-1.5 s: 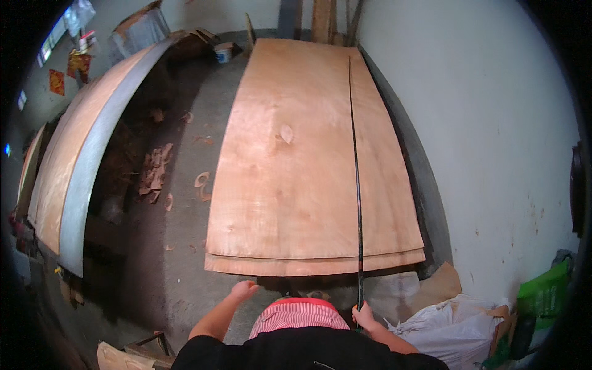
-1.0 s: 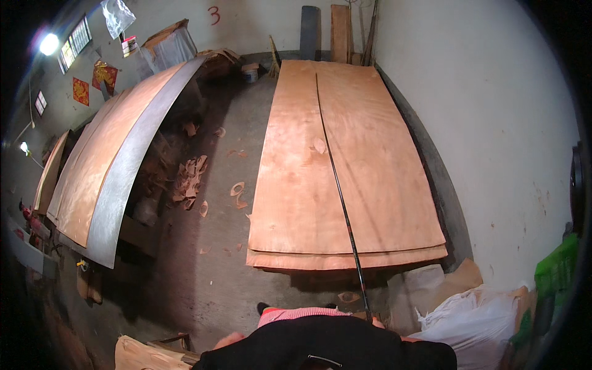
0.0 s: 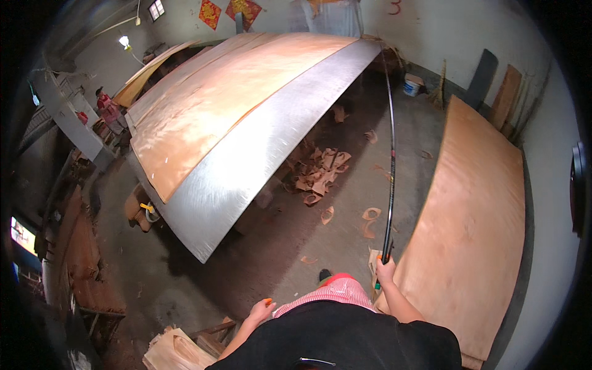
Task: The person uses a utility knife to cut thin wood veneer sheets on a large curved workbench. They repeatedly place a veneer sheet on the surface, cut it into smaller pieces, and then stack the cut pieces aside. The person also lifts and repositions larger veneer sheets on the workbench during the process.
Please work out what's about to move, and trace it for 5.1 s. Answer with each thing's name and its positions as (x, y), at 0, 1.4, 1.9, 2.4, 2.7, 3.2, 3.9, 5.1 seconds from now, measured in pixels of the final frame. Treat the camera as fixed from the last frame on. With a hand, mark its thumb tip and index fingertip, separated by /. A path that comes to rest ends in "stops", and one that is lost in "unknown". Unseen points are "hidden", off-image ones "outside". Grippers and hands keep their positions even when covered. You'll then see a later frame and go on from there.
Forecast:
long black rod: (393, 162) (262, 102) (266, 111) (283, 120) (274, 109) (251, 122) stops
large wood veneer sheet: (222, 94) (190, 121) (203, 135) (238, 125) (259, 131) (259, 131) (259, 131) (292, 79)
black utility knife: hidden hidden hidden (196, 254) (268, 173) (346, 172) (342, 110) (345, 82)
left hand: (275, 303)/(270, 299) (156, 182)/(160, 185) (182, 216)/(188, 218) (209, 240)/(207, 250) (247, 179)/(256, 185) (225, 173)/(221, 169) (320, 127)/(328, 134) (276, 138)/(279, 140)
right hand: (379, 259)/(381, 259) (268, 179)/(271, 182) (264, 177)/(265, 180) (275, 177)/(274, 181) (271, 176)/(270, 171) (347, 172)/(350, 169) (349, 114)/(347, 109) (340, 81)/(342, 83)

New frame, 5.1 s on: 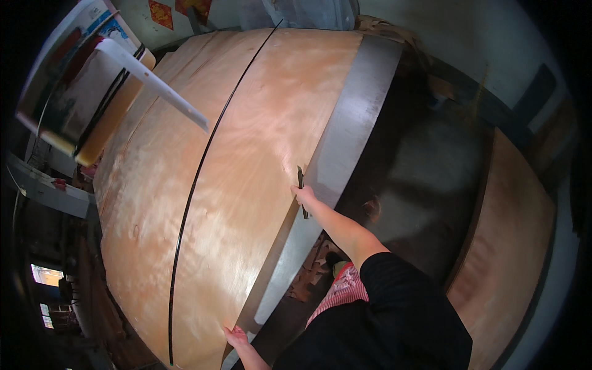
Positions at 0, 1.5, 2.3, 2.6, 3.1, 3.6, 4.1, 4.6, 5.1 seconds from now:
large wood veneer sheet: (217, 180) (287, 184) stops
black utility knife: (302, 188) (467, 211) (459, 182) (452, 185) (454, 163) (422, 131) (388, 141) (356, 189) (357, 195)
white tape strip: hidden hidden (449, 189) (448, 191) (452, 169) (420, 142) (391, 156) (367, 199) (367, 198)
left hand: (221, 327)/(226, 323) (359, 215)/(357, 215) (356, 149)/(356, 151) (357, 181)/(350, 167) (360, 255)/(342, 233) (374, 227)/(353, 223) (405, 187)/(383, 188) (408, 181)/(393, 189) (391, 183)/(377, 197)
right hand: (291, 187)/(296, 192) (464, 218)/(462, 218) (457, 189)/(457, 190) (459, 189)/(457, 188) (460, 159)/(455, 159) (426, 140)/(427, 143) (393, 148)/(392, 149) (366, 189)/(363, 188) (365, 191)/(360, 190)

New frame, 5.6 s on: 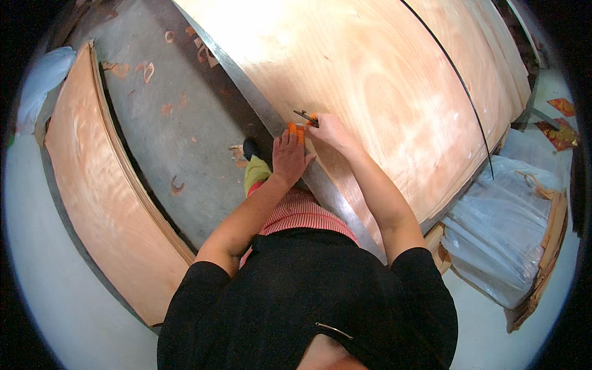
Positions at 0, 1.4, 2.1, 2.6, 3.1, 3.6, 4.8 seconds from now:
black utility knife: (307, 118) (315, 126) (348, 142) (341, 203) (287, 201) (217, 185) (182, 27)
white tape strip: (301, 127) (306, 136) (311, 137) (310, 136) (310, 136) (310, 136) hidden
left hand: (312, 155)/(300, 129) (308, 169)/(303, 146) (318, 173)/(314, 147) (288, 232)/(292, 221) (228, 226)/(234, 217) (160, 203)/(170, 195) (140, 30)/(149, 33)
right hand: (309, 128)/(313, 124) (313, 136)/(318, 133) (342, 149)/(347, 146) (336, 208)/(333, 204) (282, 215)/(284, 205) (216, 200)/(220, 194) (177, 38)/(181, 38)

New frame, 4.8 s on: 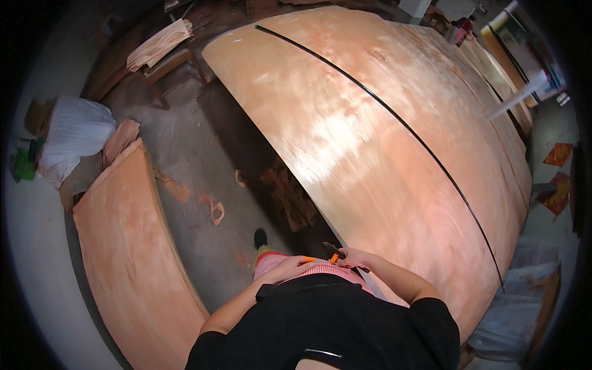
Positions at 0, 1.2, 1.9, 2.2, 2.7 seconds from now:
black utility knife: (335, 250) (327, 217) (316, 226) (321, 223) (315, 226)
left hand: (314, 263)/(314, 261) (283, 204)/(284, 206) (301, 224)/(289, 226) (301, 225)/(290, 227) (303, 228)/(294, 231)
right hand: (335, 265)/(335, 262) (329, 228)/(333, 221) (319, 237)/(322, 232) (320, 238)/(323, 229) (320, 239)/(322, 234)

